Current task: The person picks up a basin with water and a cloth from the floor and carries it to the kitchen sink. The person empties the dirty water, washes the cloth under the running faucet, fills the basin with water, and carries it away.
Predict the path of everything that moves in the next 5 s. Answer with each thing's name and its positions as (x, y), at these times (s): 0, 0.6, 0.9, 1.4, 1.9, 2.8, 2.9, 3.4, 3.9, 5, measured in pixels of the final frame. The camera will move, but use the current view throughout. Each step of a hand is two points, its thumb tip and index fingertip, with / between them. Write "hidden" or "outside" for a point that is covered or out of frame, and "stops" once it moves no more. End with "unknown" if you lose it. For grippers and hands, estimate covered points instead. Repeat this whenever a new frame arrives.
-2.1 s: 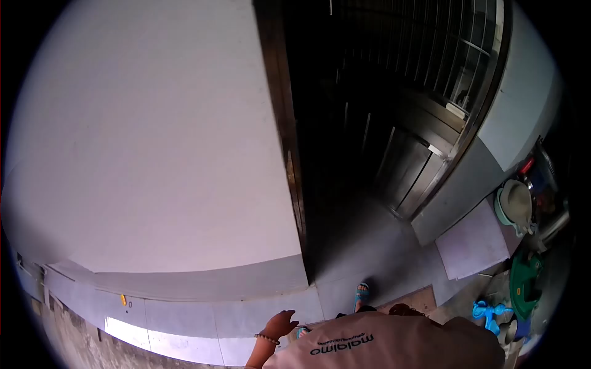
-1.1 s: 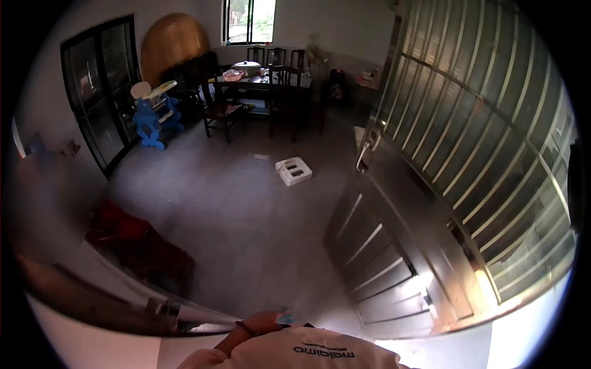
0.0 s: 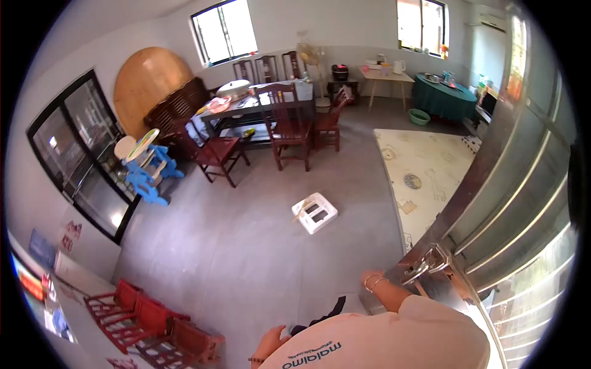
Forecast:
steel door with barred window: (476, 295) (470, 331) outside outside (475, 227) stops
left hand: (290, 335)/(284, 325) (249, 250)/(249, 243) (255, 238)/(257, 232) (283, 231)/(288, 225) (339, 250)/(347, 246) (336, 195)/(339, 192) (331, 185)/(334, 181) (337, 154)/(338, 152) (356, 123)/(355, 123) (359, 90)/(359, 90)
right hand: (366, 280)/(367, 278) (373, 279)/(380, 278) (350, 300)/(356, 301) (338, 331)/(343, 332) (355, 348)/(358, 350) (393, 218)/(396, 219) (391, 221)/(394, 223) (396, 240)/(398, 243) (403, 160)/(405, 162) (398, 138)/(400, 141)

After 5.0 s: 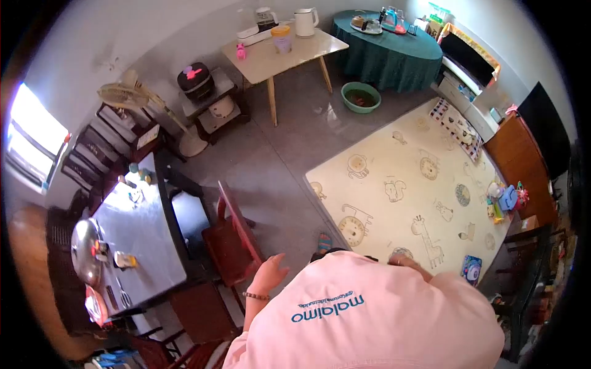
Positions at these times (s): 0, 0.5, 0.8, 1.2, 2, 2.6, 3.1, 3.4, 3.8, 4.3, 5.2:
green plastic basin: (360, 97) (360, 97) (360, 97) (360, 97) (360, 97) (360, 97) (360, 97) (360, 97) (360, 97) (364, 98) (383, 93)
pink cloth: (361, 101) (361, 101) (361, 101) (361, 101) (361, 101) (361, 101) (361, 101) (361, 101) (361, 101) (364, 102) (387, 101)
left hand: (287, 267)/(283, 253) (267, 181)/(264, 175) (250, 125)/(249, 121) (271, 79)/(272, 75) (308, 53)/(309, 53) (342, 51)/(345, 53) (365, 51)/(368, 53) (361, 71)/(360, 75) (350, 98)/(348, 101) (343, 89)/(340, 94) (370, 77)/(369, 83)
right hand: (386, 260)/(389, 262) (326, 154)/(327, 152) (346, 146)/(350, 147) (336, 126)/(339, 128) (348, 80)/(350, 82) (367, 95)/(368, 100) (393, 93)/(395, 96) (384, 93)/(385, 97) (376, 115)/(376, 118) (382, 108)/(380, 112) (398, 125)/(390, 130)

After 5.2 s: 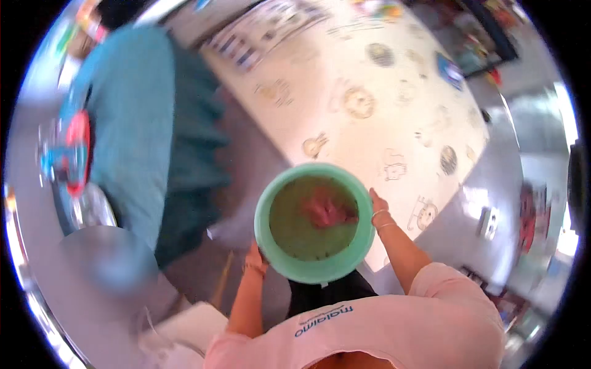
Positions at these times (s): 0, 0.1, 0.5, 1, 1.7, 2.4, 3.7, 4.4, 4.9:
green plastic basin: (315, 222) (332, 227) (394, 262) (437, 297) (499, 287) (517, 258) (533, 265) (528, 280) (525, 288)
pink cloth: (325, 209) (343, 214) (397, 243) (436, 285) (499, 282) (515, 252) (532, 262) (527, 278) (524, 288)
left hand: (254, 238)/(264, 236) (266, 236)/(275, 233) (322, 225)/(325, 228) (418, 262)/(409, 262) (503, 258)/(498, 259) (520, 232)/(517, 229) (536, 248)/(534, 246) (533, 266)/(532, 265) (530, 274)/(528, 272)
right hand: (369, 189)/(368, 198) (390, 196)/(384, 202) (442, 248)/(425, 253) (458, 294)/(444, 295) (500, 298)/(491, 296) (511, 275)/(503, 274) (527, 281)/(524, 279) (519, 296)/(517, 293) (519, 301)/(516, 300)

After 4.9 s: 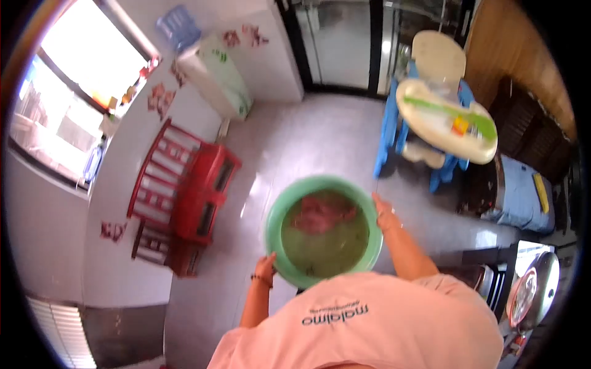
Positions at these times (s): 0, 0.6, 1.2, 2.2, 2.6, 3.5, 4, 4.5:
green plastic basin: (323, 232) (326, 130) (280, 70) (252, 61) (256, 74) (265, 68) (269, 67) (286, 60)
pink cloth: (320, 214) (324, 123) (282, 64) (254, 60) (261, 72) (270, 65) (271, 64) (288, 59)
black-framed sliding glass door: (337, 37) (337, 37) (337, 37) (337, 37) (337, 37) outside outside outside
left hand: (273, 251)/(273, 253) (283, 137)/(284, 144) (243, 70)/(242, 77) (214, 78)/(216, 84) (218, 71)/(221, 79) (228, 64)/(228, 72) (234, 59)/(233, 66) (258, 46)/(255, 53)
right hand: (374, 191)/(374, 200) (370, 108)/(369, 117) (314, 58)/(312, 63) (275, 43)/(279, 48) (289, 19)/(288, 21) outside outside outside

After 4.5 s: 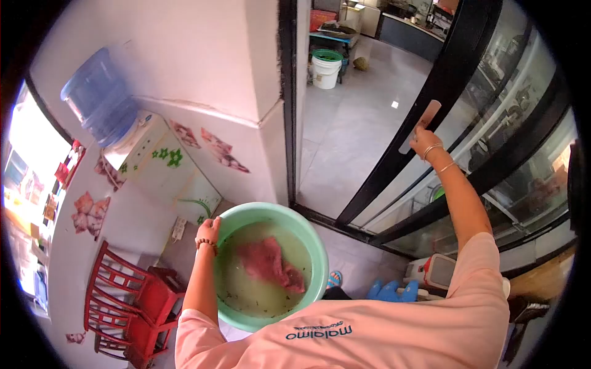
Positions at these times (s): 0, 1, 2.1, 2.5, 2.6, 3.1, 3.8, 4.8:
green plastic basin: (266, 266) (349, 187) (377, 123) (396, 119) (400, 120) (411, 109) (411, 105) (416, 99)
pink cloth: (269, 264) (353, 188) (381, 125) (399, 125) (404, 127) (417, 114) (411, 109) (418, 105)
black-framed sliding glass door: (476, 166) (495, 206) (477, 246) (459, 268) (461, 272) (479, 235) (474, 217) (470, 217)
left hand: (219, 216)/(214, 219) (334, 134)/(323, 137) (375, 87)/(367, 90) (400, 85)/(392, 87) (406, 88)/(398, 89) (424, 90)/(418, 91) (424, 87)/(419, 88) (429, 85)/(423, 86)
right hand: (414, 140)/(419, 131) (453, 168)/(463, 165) (420, 161)/(425, 165) (425, 169)/(433, 177) (425, 172)/(433, 183) (450, 169)/(454, 179) (439, 175)/(443, 184) (420, 167)/(419, 173)

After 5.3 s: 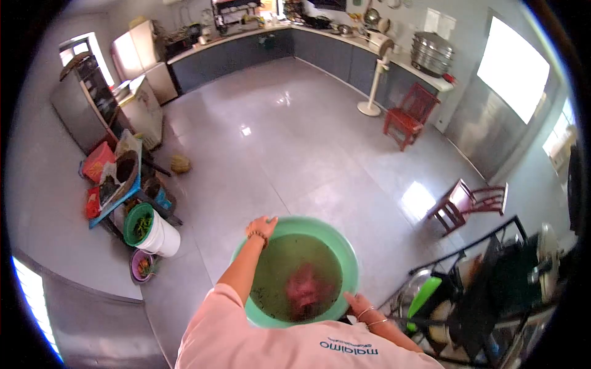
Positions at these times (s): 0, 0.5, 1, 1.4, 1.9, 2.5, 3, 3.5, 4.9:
green plastic basin: (295, 273) (286, 218) (275, 146) (269, 102) (268, 71) (268, 54) (264, 45) (258, 39) (240, 32)
pink cloth: (308, 289) (297, 232) (281, 161) (271, 109) (272, 76) (272, 56) (265, 48) (260, 41) (242, 33)
left hand: (276, 216)/(266, 218) (245, 177)/(241, 184) (241, 121)/(237, 127) (236, 91)/(234, 96) (241, 67)/(241, 71) (248, 51)/(248, 54) (248, 41)/(248, 43) (244, 37)/(244, 39) (229, 32)/(229, 33)
right hand: (347, 291)/(344, 295) (331, 226)/(334, 231) (311, 141)/(316, 147) (296, 86)/(301, 92) (285, 57)/(290, 61) (283, 45)/(287, 47) (278, 38)/(282, 40) (268, 34)/(271, 35) (245, 28)/(248, 29)

